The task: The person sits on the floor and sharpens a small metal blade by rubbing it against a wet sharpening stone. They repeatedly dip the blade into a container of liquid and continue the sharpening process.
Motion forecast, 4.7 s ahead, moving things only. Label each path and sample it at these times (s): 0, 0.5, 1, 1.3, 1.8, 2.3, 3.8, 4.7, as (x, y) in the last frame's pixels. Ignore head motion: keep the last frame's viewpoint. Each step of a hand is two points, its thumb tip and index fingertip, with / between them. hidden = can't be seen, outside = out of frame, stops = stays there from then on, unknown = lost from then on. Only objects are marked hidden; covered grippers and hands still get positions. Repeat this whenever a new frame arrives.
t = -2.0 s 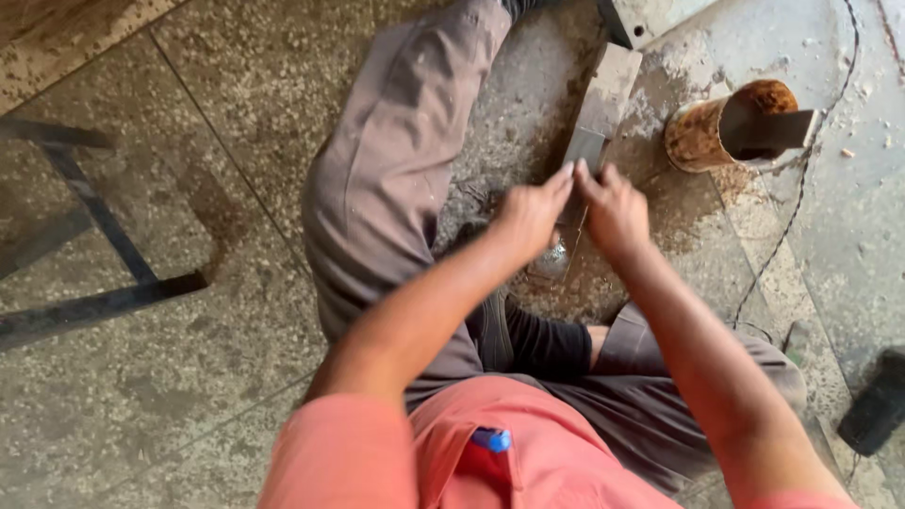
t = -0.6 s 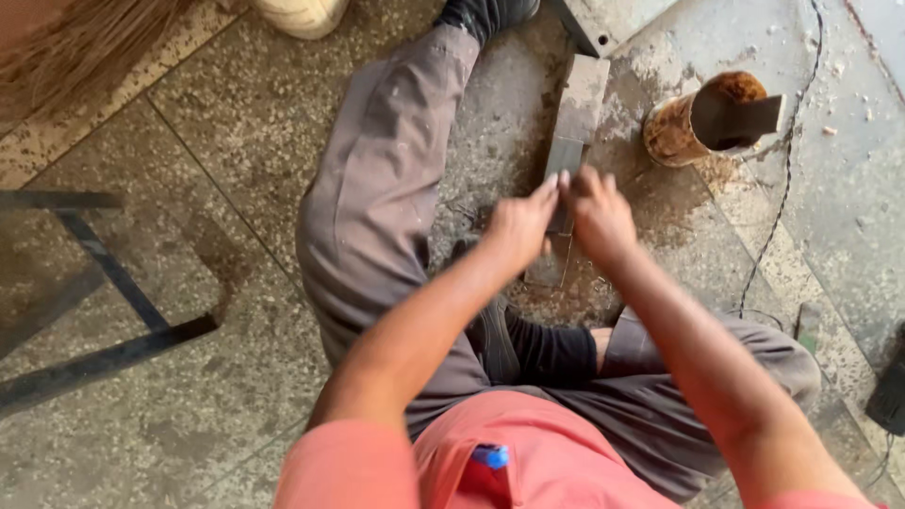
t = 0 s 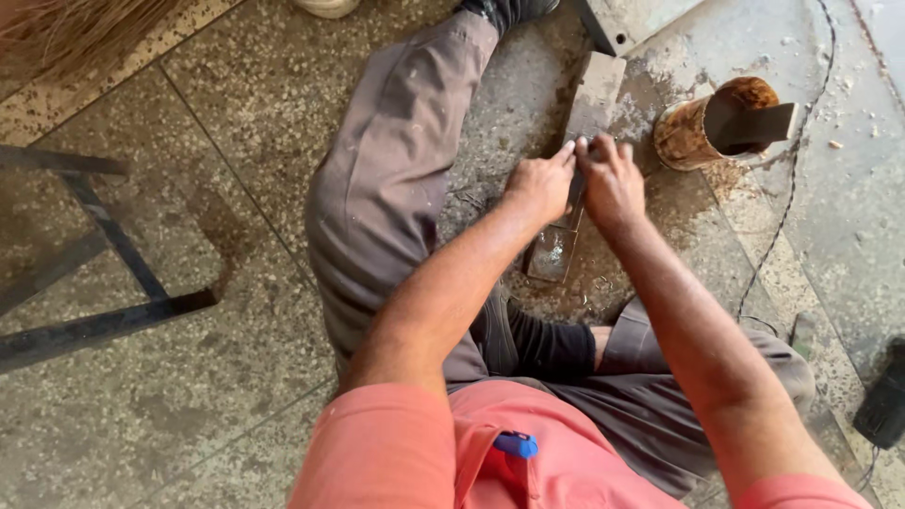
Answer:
small flat metal blade: (578, 177) (579, 175) (575, 187) (578, 184) (581, 175) (581, 173) (568, 220) (565, 229)
left hand: (561, 220)/(564, 162) (558, 213)/(562, 157) (558, 215)/(564, 168) (553, 215)/(568, 167) (556, 196)/(570, 165) (556, 197)/(569, 158) (551, 260)/(568, 200) (546, 274)/(562, 214)
right hand: (589, 185)/(579, 147) (591, 186)/(577, 149) (591, 192)/(576, 154) (589, 193)/(576, 158) (593, 187)/(573, 156) (594, 178)/(577, 147) (574, 215)/(567, 184) (565, 224)/(567, 195)

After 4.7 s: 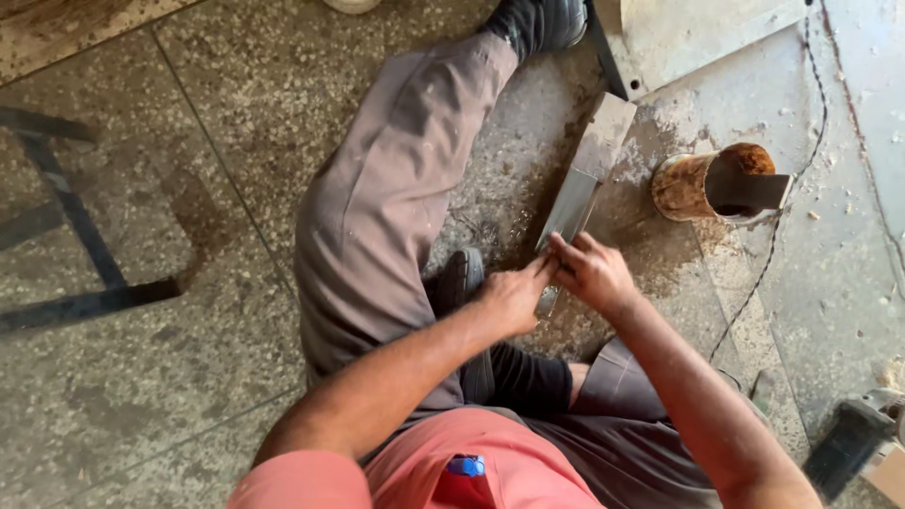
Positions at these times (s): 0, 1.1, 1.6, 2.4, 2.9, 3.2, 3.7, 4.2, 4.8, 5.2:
small flat metal blade: (553, 260) (595, 188) (594, 186) (582, 207) (556, 250) (564, 236) (571, 234) (560, 247) (577, 207) (569, 227)
left hand: (529, 303)/(551, 245) (553, 238)/(585, 186) (559, 251)/(579, 188) (552, 275)/(573, 206) (522, 311)/(545, 268) (535, 294)/(554, 258) (545, 281)/(552, 226) (535, 269)/(552, 218) (557, 250)/(566, 195) (545, 254)/(558, 206)
right hand: (554, 256)/(559, 227) (581, 204)/(588, 172) (581, 201)/(586, 170) (573, 218)/(577, 191) (556, 267)/(553, 241) (572, 225)/(587, 235) (570, 225)/(594, 222) (582, 256)/(568, 215) (587, 218)/(582, 178) (583, 232)/(575, 192)

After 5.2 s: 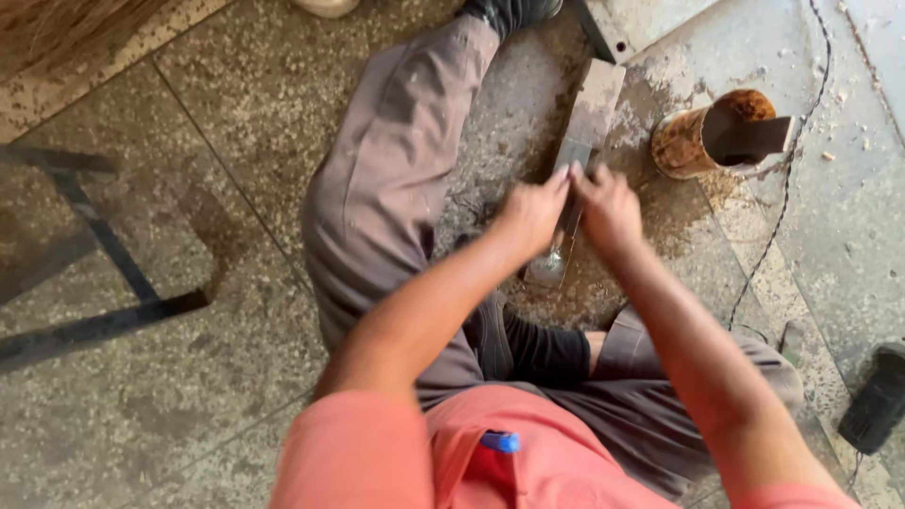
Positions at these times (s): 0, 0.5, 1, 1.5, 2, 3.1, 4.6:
small flat metal blade: (573, 198) (579, 183) (580, 176) (580, 176) (574, 185) hidden (597, 386)
left hand: (552, 228)/(559, 178) (566, 223)/(570, 173) (564, 226)/(569, 165) (564, 217)/(564, 165) (561, 220)/(560, 166) (382, 204)/(375, 167) (590, 359)/(592, 357)
right hand: (588, 201)/(575, 162) (588, 197)/(576, 156) (591, 190)/(578, 150) (584, 187)/(579, 145) (578, 183)/(578, 145) (705, 466)/(741, 441) (601, 410)/(594, 383)

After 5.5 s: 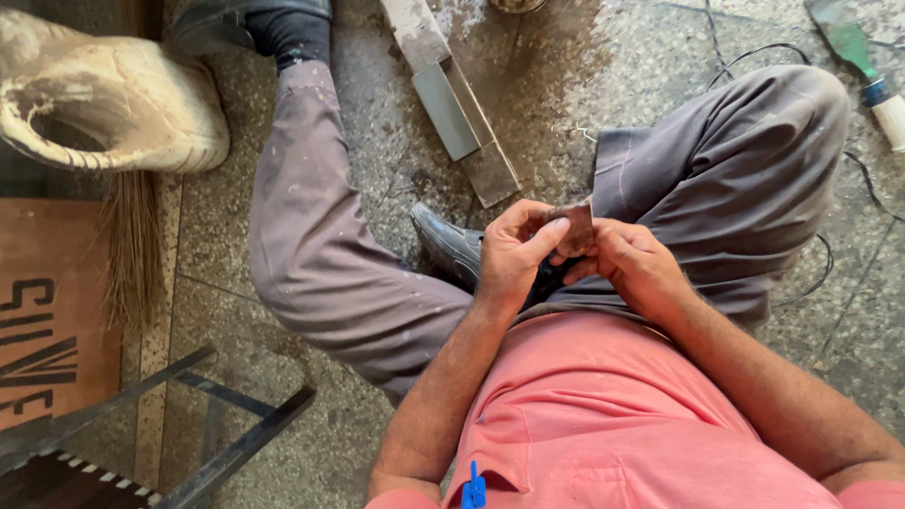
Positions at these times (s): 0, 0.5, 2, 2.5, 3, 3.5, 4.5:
small flat metal blade: (571, 230) (572, 238) (566, 237) (549, 171) (497, 107) (509, 125) (512, 134)
left hand: (562, 224)/(561, 222) (569, 208)/(569, 211) (555, 225)/(559, 212) (531, 202)/(518, 179) (545, 158)/(501, 109) (536, 177)/(506, 123) (536, 173)/(509, 116)
right hand: (594, 234)/(566, 241) (574, 244)/(557, 243) (581, 247)/(561, 250) (560, 182)/(546, 155) (505, 111)/(467, 97) (515, 129)/(481, 115) (499, 116)/(476, 110)

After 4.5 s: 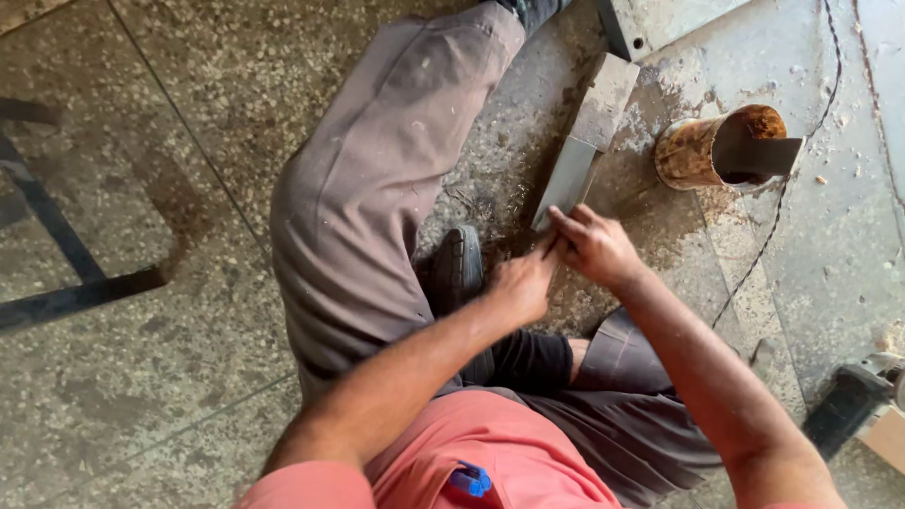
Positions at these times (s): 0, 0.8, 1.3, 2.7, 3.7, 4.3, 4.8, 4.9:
small flat metal blade: (556, 238) (586, 188) (631, 156) (611, 329) (615, 334) (622, 335) (616, 327) (615, 326)
left hand: (540, 278)/(562, 221) (564, 222)/(587, 179) (596, 154)/(614, 135) (636, 327)/(625, 328) (614, 321)/(611, 309) (632, 340)/(651, 320) stops
right hand: (562, 217)/(554, 196) (578, 189)/(573, 161) (622, 162)/(632, 134) (616, 336)/(587, 318) (643, 338)/(626, 320) (630, 336)/(620, 320) (615, 330)/(607, 314) (613, 329)/(604, 314)

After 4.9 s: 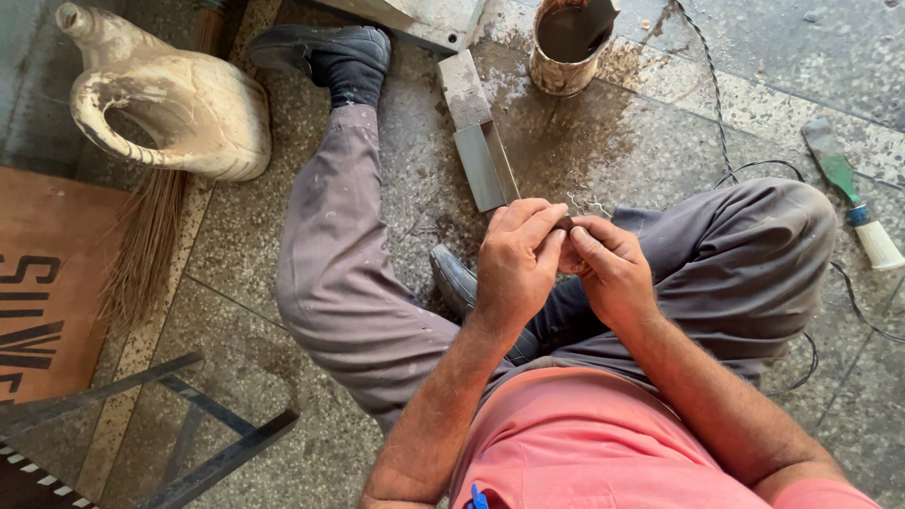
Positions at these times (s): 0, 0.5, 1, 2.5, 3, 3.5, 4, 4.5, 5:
small flat metal blade: (563, 230) (559, 243) (572, 242) (526, 204) (523, 176) (516, 142) (514, 131) (510, 117) (524, 177)
left hand: (561, 231)/(562, 206) (557, 220)/(555, 223) (539, 231)/(544, 227) (551, 249)/(521, 192) (528, 231)/(516, 173) (531, 196)/(513, 142) (533, 192)/(516, 136) (526, 172)/(511, 123) (523, 233)/(520, 196)
right hand: (582, 233)/(565, 227) (575, 239)/(550, 237) (595, 227)/(568, 224) (533, 200)/(503, 175) (522, 171)/(506, 156) (521, 151)/(492, 131) (523, 146)/(494, 127) (513, 140)/(494, 118) (526, 169)/(534, 171)

